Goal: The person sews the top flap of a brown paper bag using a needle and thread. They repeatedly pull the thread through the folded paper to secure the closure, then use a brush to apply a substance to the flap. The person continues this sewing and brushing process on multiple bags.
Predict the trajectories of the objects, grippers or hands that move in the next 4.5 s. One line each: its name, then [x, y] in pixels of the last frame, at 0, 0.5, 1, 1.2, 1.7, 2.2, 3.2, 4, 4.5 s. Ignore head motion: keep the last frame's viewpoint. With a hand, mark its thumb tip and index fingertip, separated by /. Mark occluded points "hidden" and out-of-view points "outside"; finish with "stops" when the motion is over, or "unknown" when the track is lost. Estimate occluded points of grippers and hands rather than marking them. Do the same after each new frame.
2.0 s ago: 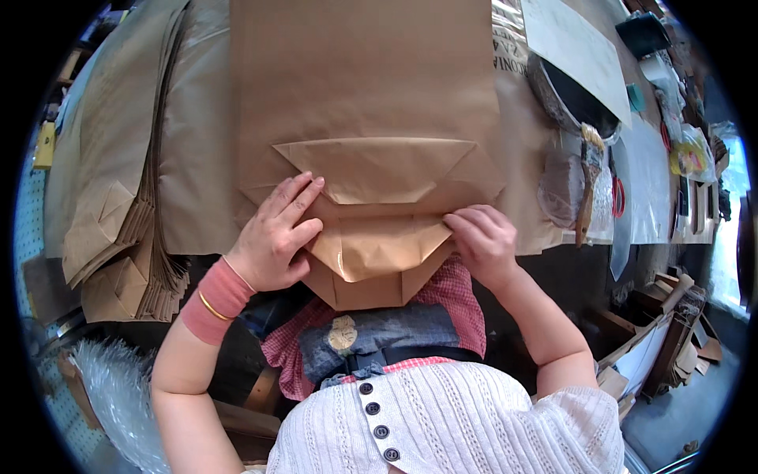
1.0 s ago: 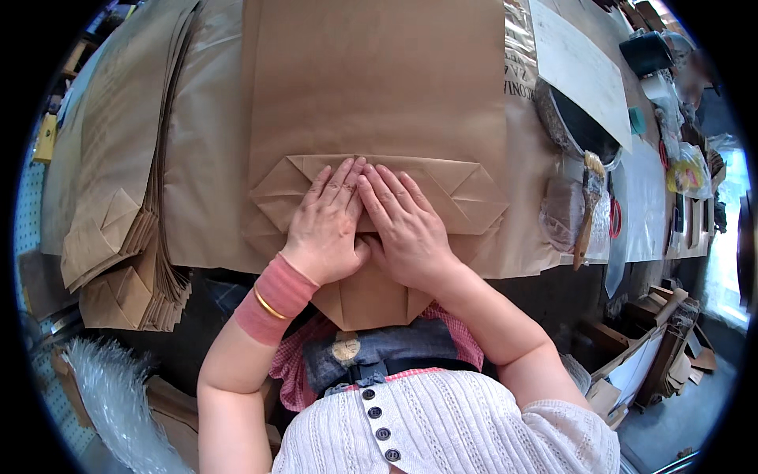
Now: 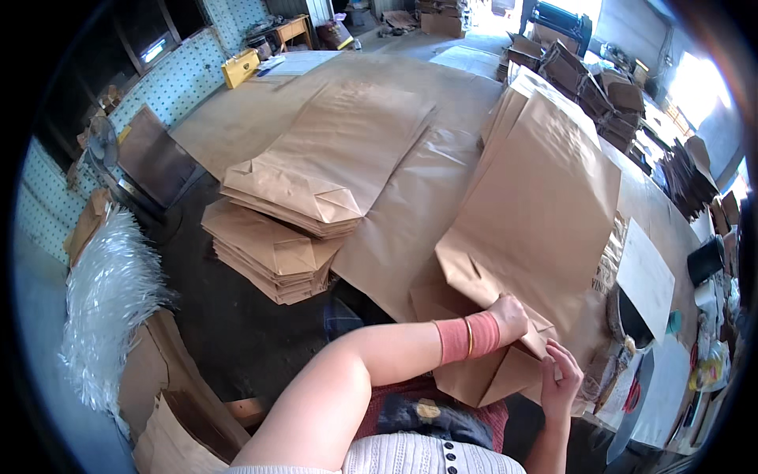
brown paper bag: [539, 213] [350, 132] [368, 159] stops
brown paper bag: [476, 374] [476, 374] [476, 374] [519, 266] [514, 276] [513, 284] [525, 283] [519, 286] [518, 282]
left hand: [510, 321]/[509, 311] [301, 185]/[314, 175] [331, 229]/[359, 207] [451, 300]/[464, 272] [435, 290]/[447, 282] [442, 345]/[457, 284] [477, 301]/[485, 280] [471, 291]/[482, 283] [475, 288]/[484, 286]
right hand: [549, 357]/[551, 346] [541, 329]/[539, 324] [553, 352]/[561, 336] [539, 343]/[552, 326] [537, 346]/[538, 341] [502, 373]/[540, 334] [491, 313]/[491, 312] [479, 297]/[480, 300] [478, 303]/[479, 301]

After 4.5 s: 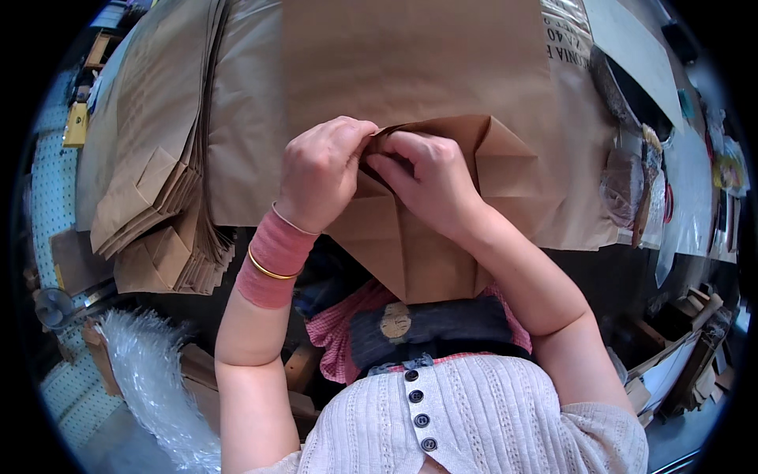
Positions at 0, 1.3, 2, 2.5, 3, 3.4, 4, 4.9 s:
brown paper bag: [417, 95] [409, 95] [389, 99] [386, 92] [382, 95] [379, 92] [391, 80] [387, 89]
left hand: [363, 139]/[372, 130] [374, 146]/[375, 140] [370, 155]/[374, 142] [367, 159]/[377, 145] [372, 159]/[376, 149] [373, 156]/[384, 143] [374, 158]/[386, 149] [369, 158]/[380, 151]
right hand: [379, 158]/[380, 153] [439, 179]/[426, 150] [397, 152]/[402, 147] [399, 157]/[395, 150] [401, 158]/[391, 150] [403, 158]/[398, 150] [407, 164]/[399, 157] [396, 179]/[378, 169]

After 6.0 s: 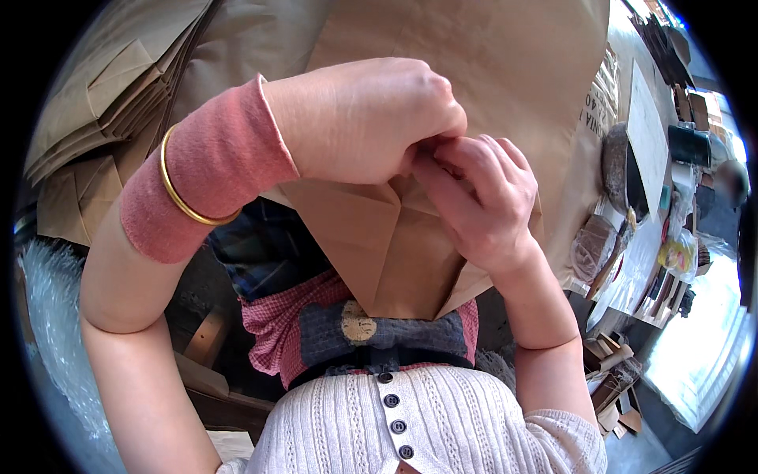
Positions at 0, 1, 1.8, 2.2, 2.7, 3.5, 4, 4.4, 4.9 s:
brown paper bag: [476, 89] [473, 88] [470, 106] [473, 100] [467, 103] [460, 109] [456, 113] [466, 117] [469, 111]
left hand: [408, 150]/[418, 148] [416, 154]/[426, 154] [422, 156]/[428, 153] [424, 158]/[431, 155] [424, 159]/[431, 155] [403, 157]/[399, 152] [405, 158]/[403, 152] [413, 168]/[410, 160] [404, 150]/[392, 144]
right hand: [429, 182]/[423, 164] [430, 185]/[431, 176] [441, 176]/[448, 168] [437, 173]/[443, 169] [433, 190]/[436, 176] [426, 195]/[430, 181] [425, 198]/[428, 179] [428, 201]/[437, 190] [422, 200]/[427, 185]

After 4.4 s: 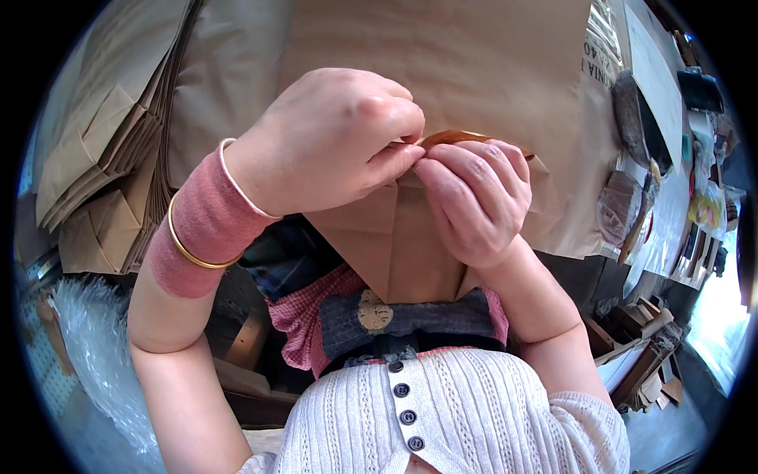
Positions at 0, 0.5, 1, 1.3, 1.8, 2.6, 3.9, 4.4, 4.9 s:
left hand: [400, 146]/[396, 139] [389, 130]/[375, 126] [385, 135]/[373, 131] [387, 134]/[375, 127] [380, 133]/[377, 133] [377, 131]/[380, 127] [378, 150]/[375, 139] [376, 139]/[369, 131] [372, 138]/[365, 133]
right hand: [423, 178]/[428, 164] [417, 177]/[417, 161] [419, 178]/[418, 164] [417, 180]/[414, 163] [415, 186]/[409, 164] [416, 194]/[408, 169] [418, 194]/[414, 170] [416, 204]/[407, 172] [414, 174]/[414, 154]

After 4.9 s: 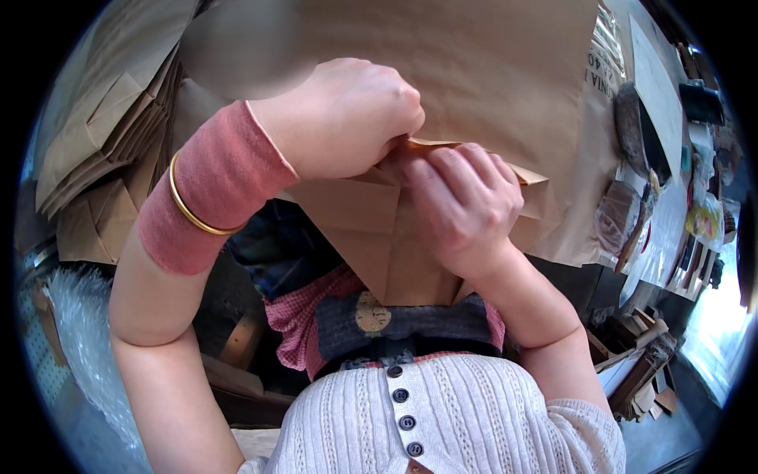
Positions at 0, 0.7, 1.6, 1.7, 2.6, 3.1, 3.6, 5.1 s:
brown paper bag: [448, 85] [443, 65] [450, 80] [450, 82] [453, 87] [456, 86] [453, 90] [449, 94]
left hand: [378, 139]/[372, 133] [393, 132]/[383, 123] [385, 135]/[382, 133] [383, 135]/[381, 133] [377, 133]/[383, 131] [395, 134]/[389, 131] [387, 123]/[384, 122] [370, 108]/[378, 108]
right hand: [419, 176]/[419, 156] [416, 130]/[432, 129] [421, 181]/[419, 162] [421, 183]/[419, 164] [414, 207]/[414, 184] [417, 191]/[413, 163] [415, 188]/[416, 170] [402, 215]/[403, 178]

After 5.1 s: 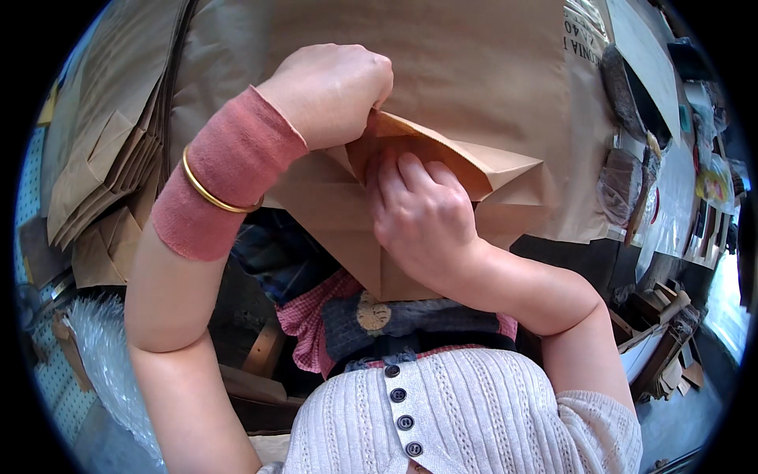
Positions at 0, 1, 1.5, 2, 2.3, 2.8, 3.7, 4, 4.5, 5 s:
brown paper bag: [420, 83] [421, 83] [421, 75] [452, 74] [450, 60] [427, 52] [442, 36] [453, 25] [456, 5] [464, 8]
wooden-handled glue brush: [647, 184] [647, 184] [647, 184] [647, 184] [647, 184] [647, 184] [647, 184] [647, 184] [665, 132] [677, 157]
left hand: [345, 110]/[353, 108] [346, 90]/[352, 93] [320, 117]/[342, 100] [406, 111]/[411, 105] [425, 69]/[418, 59] [398, 175]/[394, 163] [363, 178]/[374, 142] [381, 196]/[374, 152] [355, 213]/[362, 138] [378, 235]/[393, 93]
right hand: [392, 210]/[388, 173] [396, 216]/[386, 169] [398, 210]/[384, 178] [395, 216]/[386, 185] [394, 220]/[387, 179] [475, 210]/[461, 190] [502, 154]/[515, 152] [617, 193]/[616, 171] [664, 126]/[661, 130] [678, 161]/[675, 151]

